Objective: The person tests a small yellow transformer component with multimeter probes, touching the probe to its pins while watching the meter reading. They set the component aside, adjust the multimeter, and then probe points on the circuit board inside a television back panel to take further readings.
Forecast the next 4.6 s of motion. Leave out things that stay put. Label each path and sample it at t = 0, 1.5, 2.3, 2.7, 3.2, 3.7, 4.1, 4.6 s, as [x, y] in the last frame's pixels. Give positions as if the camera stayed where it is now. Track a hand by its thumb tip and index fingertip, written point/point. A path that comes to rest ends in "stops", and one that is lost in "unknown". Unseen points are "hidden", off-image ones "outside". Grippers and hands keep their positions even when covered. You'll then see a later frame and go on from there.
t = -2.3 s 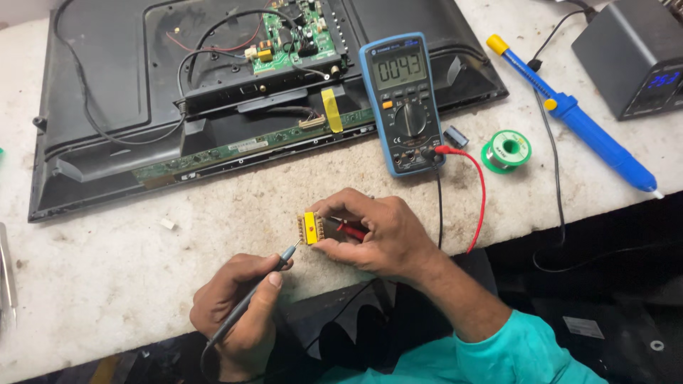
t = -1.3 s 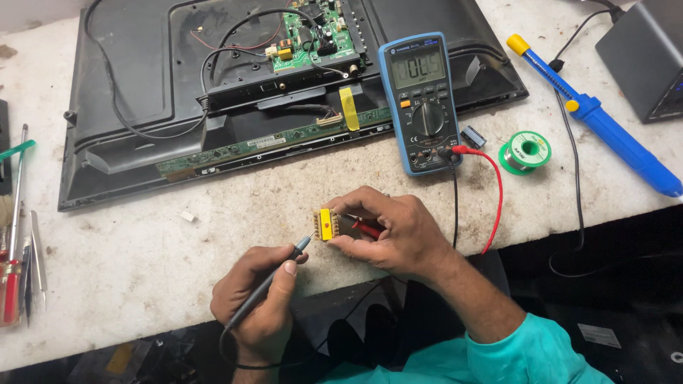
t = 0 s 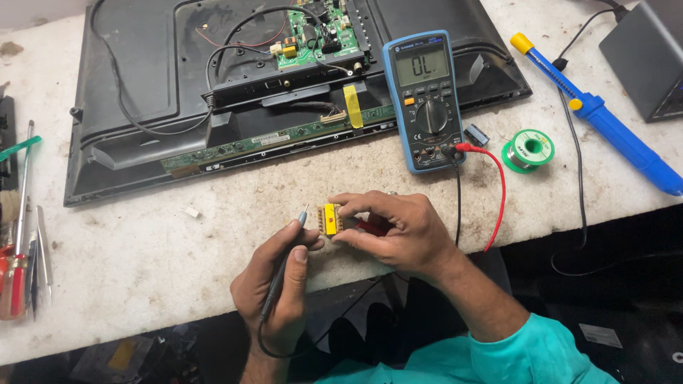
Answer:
black multimeter probe: [281, 271] [297, 274] [278, 285] [280, 279] [282, 277] [281, 272] [284, 264] [296, 269]
left hand: [299, 250]/[295, 223] [317, 256]/[321, 241] [299, 260]/[300, 250] [298, 256]/[301, 246] [299, 251]/[302, 242] [299, 247]/[301, 236] [299, 242]/[301, 231] [315, 249]/[316, 236]

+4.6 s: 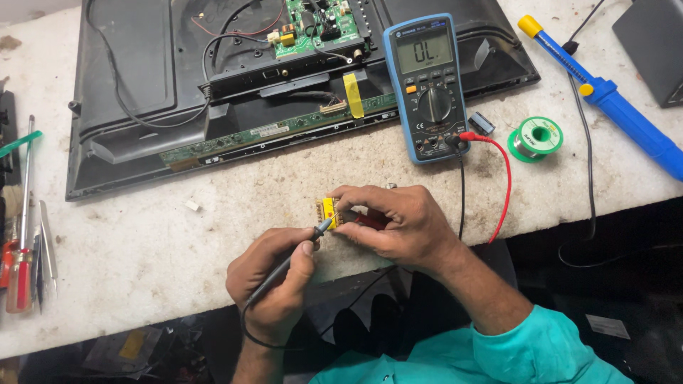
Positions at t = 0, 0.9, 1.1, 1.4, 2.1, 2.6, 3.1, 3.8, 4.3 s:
black multimeter probe: [286, 265] [281, 261] [280, 262] [276, 263] [275, 278] [282, 273] [284, 271] [271, 283] [273, 274]
left hand: [307, 244]/[307, 231] [300, 245]/[301, 227] [300, 245]/[300, 227] [293, 247]/[295, 231] [294, 259]/[295, 243] [301, 256]/[302, 242] [302, 253]/[304, 239] [287, 258]/[289, 248] [288, 249]/[291, 240]

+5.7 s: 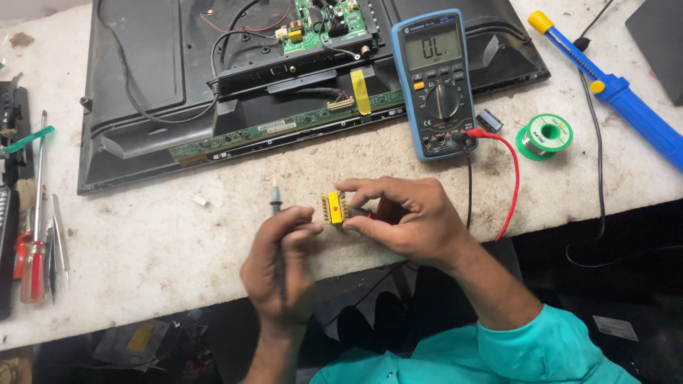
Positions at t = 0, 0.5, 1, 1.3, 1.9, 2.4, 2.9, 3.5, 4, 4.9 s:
small yellow transformer: [335, 208] [333, 215] [342, 223] [336, 217] [323, 220] [327, 219] [329, 211] stops
black multimeter probe: [279, 245] [290, 238] [303, 223] [299, 220] [285, 221] [266, 244] [286, 264] [290, 260] [288, 264] [285, 271]
red multimeter probe: [371, 214] [389, 209] [392, 204] [383, 212] [365, 217] stops
left hand: [310, 232]/[296, 207] [340, 234]/[308, 200] [346, 242]/[327, 199] [333, 237]/[318, 188] [315, 246]/[301, 186] [294, 245]/[269, 197] [304, 244]/[307, 227] [310, 241]/[312, 223] [308, 243]/[311, 228] [306, 253]/[310, 239]
right hand: [355, 223]/[357, 205] [364, 216]/[366, 202] [372, 212]/[367, 195] [364, 222]/[360, 199] [340, 236]/[337, 204] [344, 239]/[340, 204] [342, 231]/[340, 196] stops

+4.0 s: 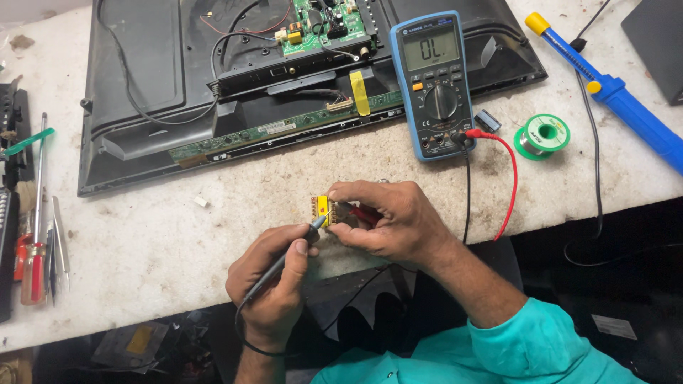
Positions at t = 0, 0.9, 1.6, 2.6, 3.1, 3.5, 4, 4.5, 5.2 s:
left hand: [302, 242]/[305, 226] [301, 251]/[304, 238] [298, 246]/[294, 216] [302, 245]/[295, 215] [290, 256]/[296, 224] [302, 249]/[306, 226] [300, 249]/[306, 228] [302, 250]/[308, 229] [296, 254]/[304, 233]
right hand: [337, 230]/[334, 195] [337, 230]/[332, 195] [336, 227]/[335, 199] [350, 213]/[339, 198] [334, 230]/[341, 201] stops

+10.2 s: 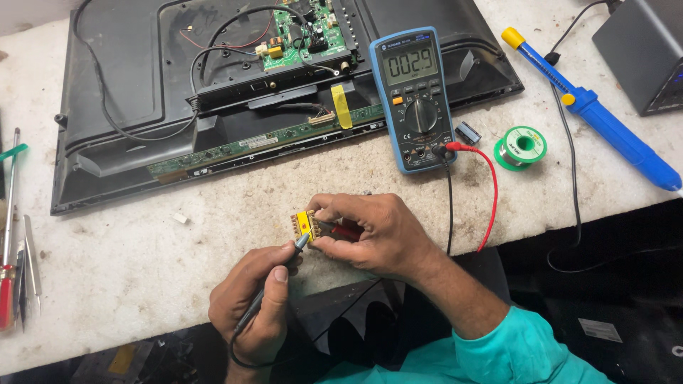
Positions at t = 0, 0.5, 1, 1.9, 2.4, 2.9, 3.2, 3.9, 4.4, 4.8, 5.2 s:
small yellow transformer: [304, 225] [303, 226] [302, 226] [304, 226] [322, 221] [157, 248] [125, 264] [141, 258] [120, 262] [102, 275] [102, 275]
black multimeter probe: [268, 283] [260, 282] [263, 278] [266, 277] [301, 256] [134, 278] [113, 264] [93, 287] [100, 281] [229, 283] [220, 294]
red multimeter probe: [345, 230] [344, 231] [343, 231] [344, 231] [376, 203] [378, 206] [376, 205] [376, 221] [386, 233] [551, 141] [508, 134]
left hand: [282, 268]/[287, 246] [273, 265]/[281, 244] [276, 262]/[283, 242] [279, 265]/[285, 244] [342, 251]/[309, 216] [175, 256]/[145, 239] [135, 273]/[130, 235] [117, 258]/[107, 243] [140, 271]/[111, 262] [255, 275]/[239, 257] [246, 277]/[232, 259]
right hand: [319, 245]/[321, 217] [316, 246]/[315, 213] [316, 246]/[317, 215] [318, 245]/[323, 217] [349, 200]/[340, 206] [352, 209]/[347, 217] [351, 210]/[346, 215] [347, 224]/[350, 224] [358, 237]/[364, 233] [516, 143]/[525, 127] [488, 153]/[497, 134]

